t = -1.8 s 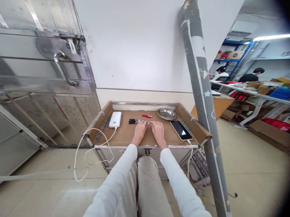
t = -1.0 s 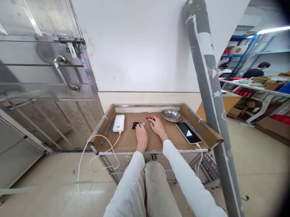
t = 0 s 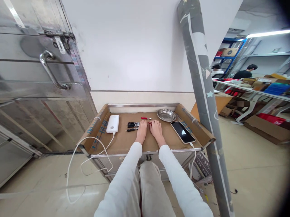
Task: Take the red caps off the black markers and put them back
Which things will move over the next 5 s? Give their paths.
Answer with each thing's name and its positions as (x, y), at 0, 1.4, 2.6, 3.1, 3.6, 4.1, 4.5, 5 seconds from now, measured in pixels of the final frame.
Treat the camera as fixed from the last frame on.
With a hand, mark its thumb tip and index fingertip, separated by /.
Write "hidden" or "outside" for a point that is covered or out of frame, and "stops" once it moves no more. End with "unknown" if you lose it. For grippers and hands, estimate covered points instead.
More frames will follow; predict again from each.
red-capped marker: (146, 118) (152, 124) hidden hidden hidden hidden (150, 124) (150, 124)
red-capped marker: (150, 123) (149, 126) (132, 129) (132, 129) (130, 128) (145, 131) (146, 122) (143, 117)
left hand: (145, 124)/(147, 124) (149, 127)/(148, 127) (145, 130)/(146, 130) (146, 131)/(148, 132) (138, 132)/(138, 129) (143, 132)/(142, 131) (147, 123)/(148, 121) (142, 117)/(143, 115)
right hand: (152, 124)/(151, 124) (155, 124)/(153, 124) (151, 131)/(149, 126) (152, 131)/(150, 127) (152, 130)/(150, 128) (151, 127)/(147, 125) stops

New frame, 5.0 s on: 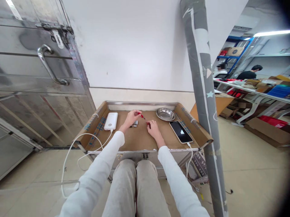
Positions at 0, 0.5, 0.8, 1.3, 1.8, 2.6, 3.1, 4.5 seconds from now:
red-capped marker: (141, 115) (147, 120) stops
black marker: (128, 126) (128, 126) (128, 126) (134, 126) (140, 126) (138, 118) (147, 124) (145, 122)
left hand: (140, 115)/(141, 113) (141, 121)/(144, 122) (144, 122)/(145, 123) (134, 121)/(134, 120) (137, 128)/(138, 127) (137, 118)/(138, 117) (141, 124)/(144, 123) (132, 126)/(132, 125)

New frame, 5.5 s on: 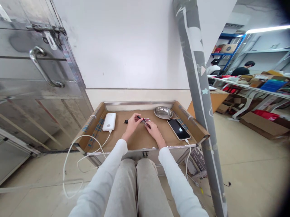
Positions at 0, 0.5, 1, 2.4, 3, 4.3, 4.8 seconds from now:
black marker: (141, 118) (142, 123) (143, 124) (144, 126) (144, 125) (143, 124) (143, 123)
black marker: (127, 122) (127, 122) (127, 122) (127, 122) (127, 122) (136, 125) (135, 120)
left hand: (142, 119)/(141, 116) (139, 123)/(139, 122) (140, 123)/(140, 123) (144, 121)/(144, 121) (141, 126)/(143, 124) (137, 127)/(138, 125) (138, 120)/(137, 118)
right hand: (146, 126)/(143, 123) (150, 124)/(146, 122) (154, 127)/(154, 124) (150, 129)/(146, 130) (148, 128)/(145, 128) (143, 126)/(141, 122) (145, 126)/(143, 124)

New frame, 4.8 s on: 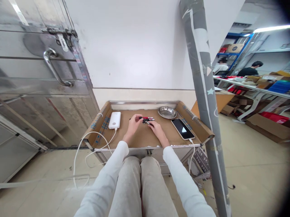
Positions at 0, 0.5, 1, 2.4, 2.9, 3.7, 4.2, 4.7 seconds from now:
black marker: (141, 119) (147, 126) (147, 124) stops
black marker: (135, 118) (135, 118) (135, 118) (138, 119) (147, 122) (142, 120) (147, 123) (150, 124)
left hand: (142, 119)/(142, 116) (143, 125)/(142, 125) (145, 124)/(145, 123) (138, 121)/(138, 121) (145, 123)/(146, 119) (139, 120)/(139, 118) (144, 123)/(145, 122) (152, 130)/(152, 128)

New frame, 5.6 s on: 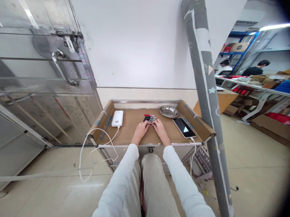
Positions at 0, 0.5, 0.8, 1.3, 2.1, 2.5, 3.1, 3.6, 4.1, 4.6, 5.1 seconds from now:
black marker: (150, 123) (149, 123) (149, 123) (149, 123) (152, 122) (151, 124) (151, 121) (151, 123) (150, 121) (143, 117) (135, 117)
left hand: (149, 125)/(150, 125) (146, 124)/(146, 125) (140, 122)/(141, 123) (140, 123)/(141, 122) (152, 127)/(152, 127) (148, 122)/(150, 121) (150, 123)/(152, 121) (150, 125)/(152, 122) (151, 122)/(150, 121) (143, 117)/(144, 117) (146, 121)/(148, 121)
right hand: (153, 124)/(151, 124) (157, 123)/(154, 121) (159, 124)/(156, 122) (158, 124)/(157, 123) (155, 123)/(152, 123) (151, 125)/(151, 125) (154, 122)/(152, 123) (155, 122)/(153, 122) (156, 120)/(154, 121) (154, 122)/(151, 117) (155, 122)/(154, 122)

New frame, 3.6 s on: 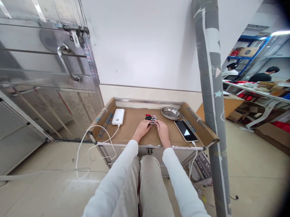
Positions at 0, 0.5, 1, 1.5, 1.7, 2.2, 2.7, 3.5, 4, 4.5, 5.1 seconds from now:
black marker: (151, 122) (151, 122) (151, 122) (152, 121) (151, 120) (151, 120) (152, 123) (148, 118) (135, 118) stops
black marker: (152, 124) (152, 121) (144, 117) (137, 116) stops
left hand: (151, 126)/(153, 122) (152, 122)/(151, 121) (144, 117)/(145, 117) (147, 121)/(149, 121) (149, 122)/(150, 123) (150, 121)/(153, 120) (152, 124)/(153, 122) (148, 119)/(148, 118) (141, 118)/(141, 118) (147, 121)/(148, 121) (149, 122)/(151, 121)
right hand: (157, 123)/(154, 122) (157, 121)/(155, 121) (155, 123)/(152, 117) (156, 123)/(155, 122) (155, 123)/(154, 123) (153, 122)/(151, 121) (157, 120)/(155, 120) (152, 124)/(150, 115) (155, 123)/(152, 119) (155, 122)/(154, 122) (154, 123)/(153, 123)

